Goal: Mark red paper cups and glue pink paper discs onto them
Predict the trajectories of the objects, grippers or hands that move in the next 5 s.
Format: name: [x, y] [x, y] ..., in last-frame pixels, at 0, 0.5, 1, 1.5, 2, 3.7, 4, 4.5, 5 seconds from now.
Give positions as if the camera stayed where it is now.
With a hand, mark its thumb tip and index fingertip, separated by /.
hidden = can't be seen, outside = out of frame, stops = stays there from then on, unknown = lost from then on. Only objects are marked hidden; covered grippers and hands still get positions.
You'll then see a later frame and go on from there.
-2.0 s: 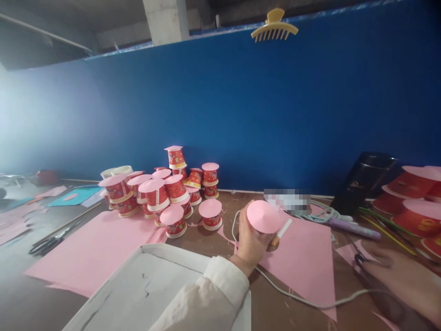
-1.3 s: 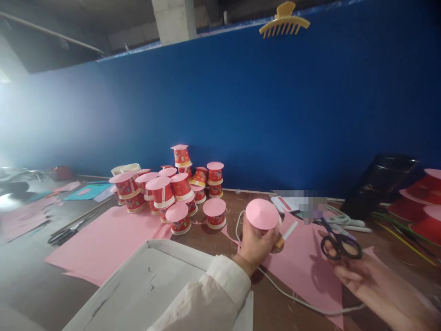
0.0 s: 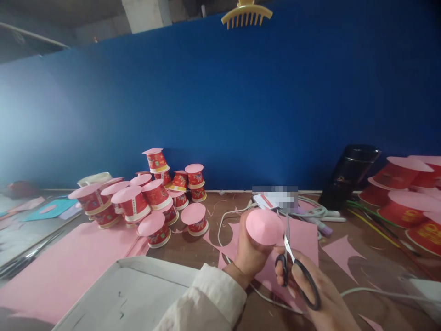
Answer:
right hand: [288, 259]/[274, 253] [289, 264]/[283, 274] [288, 266]/[283, 272] [288, 264]/[282, 269] [287, 265]/[281, 265] [289, 267]/[281, 267] [288, 266]/[284, 270] stops

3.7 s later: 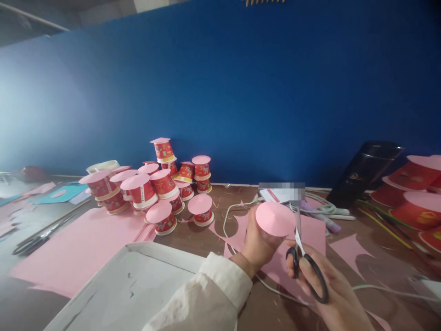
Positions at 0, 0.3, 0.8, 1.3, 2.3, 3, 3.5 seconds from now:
right hand: [298, 260]/[288, 260] [297, 260]/[291, 263] [297, 259]/[293, 265] [296, 261]/[292, 264] [297, 260]/[288, 245] stops

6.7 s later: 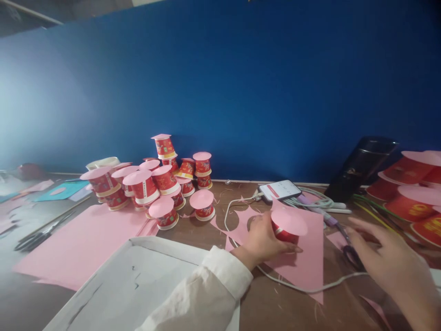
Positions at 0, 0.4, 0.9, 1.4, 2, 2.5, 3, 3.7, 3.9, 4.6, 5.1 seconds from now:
red paper cup with pink disc: [287, 227] [289, 237] stops
left hand: [304, 252]/[279, 218] [298, 268]/[277, 209] [272, 239]/[289, 223] [273, 244]/[287, 233] [271, 246]/[289, 231] [272, 245]/[285, 231] unknown
right hand: [346, 229]/[346, 222] [317, 241]/[315, 213] [299, 253]/[295, 221] [300, 250]/[297, 220] [287, 241]/[283, 219] [283, 240]/[280, 218] [282, 243]/[286, 213] [288, 260]/[298, 216] [288, 260]/[295, 218] [297, 246]/[301, 214] [287, 234]/[288, 214]

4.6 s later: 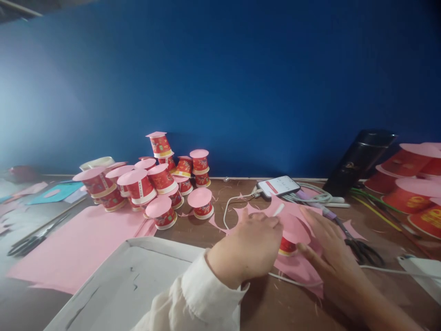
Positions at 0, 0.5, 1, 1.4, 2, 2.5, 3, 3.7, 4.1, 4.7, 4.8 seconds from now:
left hand: [268, 242]/[283, 231] [271, 241]/[283, 231] [269, 242]/[282, 232] [270, 242]/[280, 234] [270, 243]/[281, 235] [270, 244]/[280, 233] [280, 248]/[281, 239] [287, 273]/[288, 252] [289, 273]/[289, 250] [288, 266]/[285, 254] [285, 260]/[283, 251]
right hand: [296, 241]/[300, 209] [287, 230]/[288, 210] [288, 231]/[288, 210] [288, 231]/[288, 210] [288, 232]/[286, 213] [289, 233]/[291, 210] [291, 232]/[294, 209] [292, 233]/[295, 209] [294, 233]/[296, 210] [291, 234]/[303, 206] [289, 236]/[309, 205]

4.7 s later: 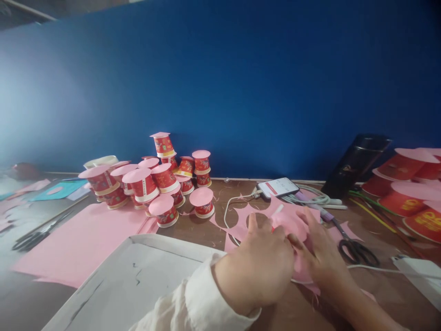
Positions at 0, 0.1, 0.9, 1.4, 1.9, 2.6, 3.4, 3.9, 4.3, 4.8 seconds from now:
red paper cup with pink disc: [293, 231] [292, 230] [300, 225] [298, 222] [241, 169] [220, 179] [215, 184] stops
red paper cup with pink disc: [201, 161] [201, 161] [201, 161] [201, 161] [201, 161] [201, 161] [210, 165] stops
left hand: [286, 263]/[283, 252] [283, 257]/[281, 250] [303, 246]/[278, 210] [304, 242]/[289, 217] [245, 178]/[232, 172] [222, 184]/[215, 180] [214, 186]/[207, 183] [211, 171]/[206, 158] [216, 169]/[211, 159] [215, 170]/[211, 162]
right hand: [289, 234]/[302, 207] [288, 235]/[307, 206] [292, 235]/[303, 210] [291, 232]/[303, 211] [289, 233]/[304, 209] [290, 237]/[288, 220] [288, 241]/[284, 230] [288, 242]/[285, 232] stops

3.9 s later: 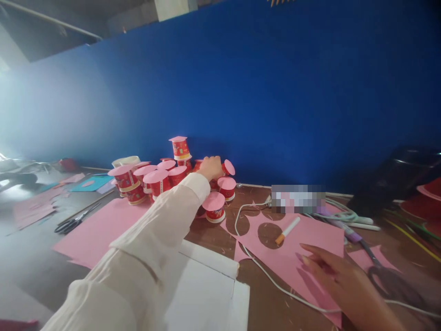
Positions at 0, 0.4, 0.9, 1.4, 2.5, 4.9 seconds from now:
red paper cup with pink disc: [225, 169] [225, 168] [226, 168] [217, 160] [218, 164] [214, 165]
left hand: [224, 176]/[220, 162] [229, 174]/[224, 163] [228, 175]/[224, 166] [221, 161]/[211, 155] [221, 166]/[217, 161] [221, 210]/[210, 201]

